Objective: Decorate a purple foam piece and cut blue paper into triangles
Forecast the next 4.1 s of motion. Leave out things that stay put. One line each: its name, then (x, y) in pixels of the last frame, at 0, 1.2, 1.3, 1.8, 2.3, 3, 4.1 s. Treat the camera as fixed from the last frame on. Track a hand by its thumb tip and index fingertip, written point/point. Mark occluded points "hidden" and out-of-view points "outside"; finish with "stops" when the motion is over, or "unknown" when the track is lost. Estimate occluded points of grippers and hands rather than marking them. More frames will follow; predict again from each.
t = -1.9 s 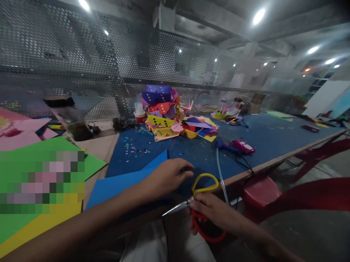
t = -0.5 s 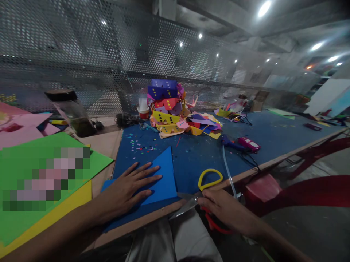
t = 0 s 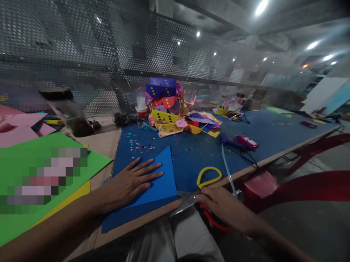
folded blue paper sheet: (153, 182) (153, 183) (153, 183) (155, 183) (155, 187) (154, 187) (160, 183)
left hand: (150, 186)/(164, 174) (151, 184)/(164, 174) (151, 185)/(164, 174) (156, 186)/(166, 173) (156, 188)/(167, 170) (157, 188)/(167, 170) (164, 184)/(172, 168)

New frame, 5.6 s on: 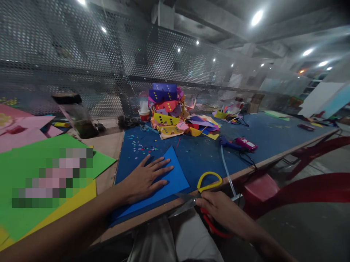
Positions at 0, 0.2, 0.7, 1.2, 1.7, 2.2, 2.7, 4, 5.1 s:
right hand: (196, 198)/(205, 210) (196, 197)/(204, 209) (201, 195)/(211, 205) (200, 197)/(211, 209) (198, 198)/(208, 209) (198, 198)/(209, 209) (199, 195)/(208, 207) (196, 196)/(205, 208) (195, 201)/(204, 214)

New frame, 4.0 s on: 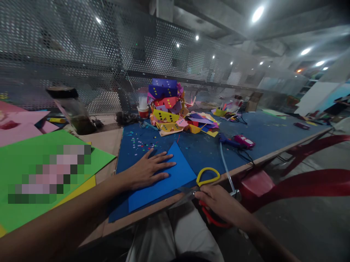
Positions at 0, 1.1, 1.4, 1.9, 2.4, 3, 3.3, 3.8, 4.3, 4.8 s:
left hand: (167, 177)/(177, 164) (168, 177)/(177, 165) (172, 175)/(180, 164) (174, 178)/(183, 164) (174, 178)/(183, 165) (174, 179)/(183, 166) (172, 181)/(182, 168) stops

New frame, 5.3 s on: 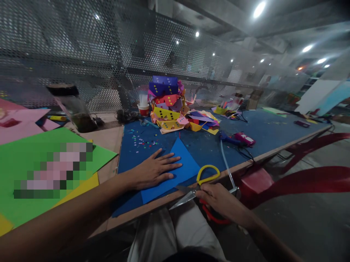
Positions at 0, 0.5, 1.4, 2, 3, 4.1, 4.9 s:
left hand: (173, 177)/(184, 166) (173, 177)/(183, 166) (171, 178)/(183, 169) (171, 178)/(183, 169) (167, 182)/(181, 171) (167, 182)/(181, 171) (164, 180)/(177, 172)
right hand: (197, 191)/(207, 202) (195, 191)/(204, 203) (196, 190)/(206, 201) (194, 191)/(204, 202) (194, 190)/(206, 200) (193, 193)/(204, 203) (190, 192)/(200, 203)

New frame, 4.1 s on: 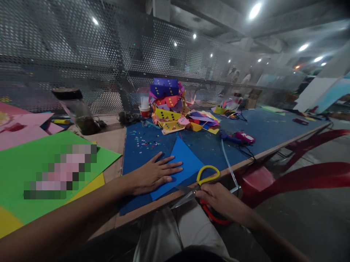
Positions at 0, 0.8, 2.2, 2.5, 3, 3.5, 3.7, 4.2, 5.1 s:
scissors with yellow and red handles: (198, 190) (196, 190) (195, 193) (195, 191) (192, 191) (193, 192) (191, 191) (191, 193) (191, 195)
left hand: (171, 181)/(184, 170) (168, 179)/(180, 171) (168, 180)/(180, 172) (160, 188)/(172, 173) (159, 187)/(173, 175) stops
right hand: (197, 191)/(207, 201) (193, 190)/(204, 200) (194, 194)/(205, 205) (194, 192)/(205, 203) (190, 193)/(201, 204) (191, 195)/(202, 204) (190, 194)/(202, 204) (189, 195)/(202, 205) (188, 196)/(199, 207)

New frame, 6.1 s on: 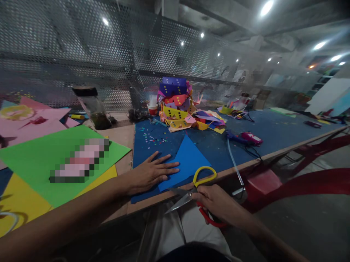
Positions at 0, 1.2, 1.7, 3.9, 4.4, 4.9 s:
scissors with yellow and red handles: (195, 191) (189, 193) (189, 193) hidden (208, 171) (211, 171)
blue paper strip: hidden hidden hidden (207, 107) (210, 114) (211, 115)

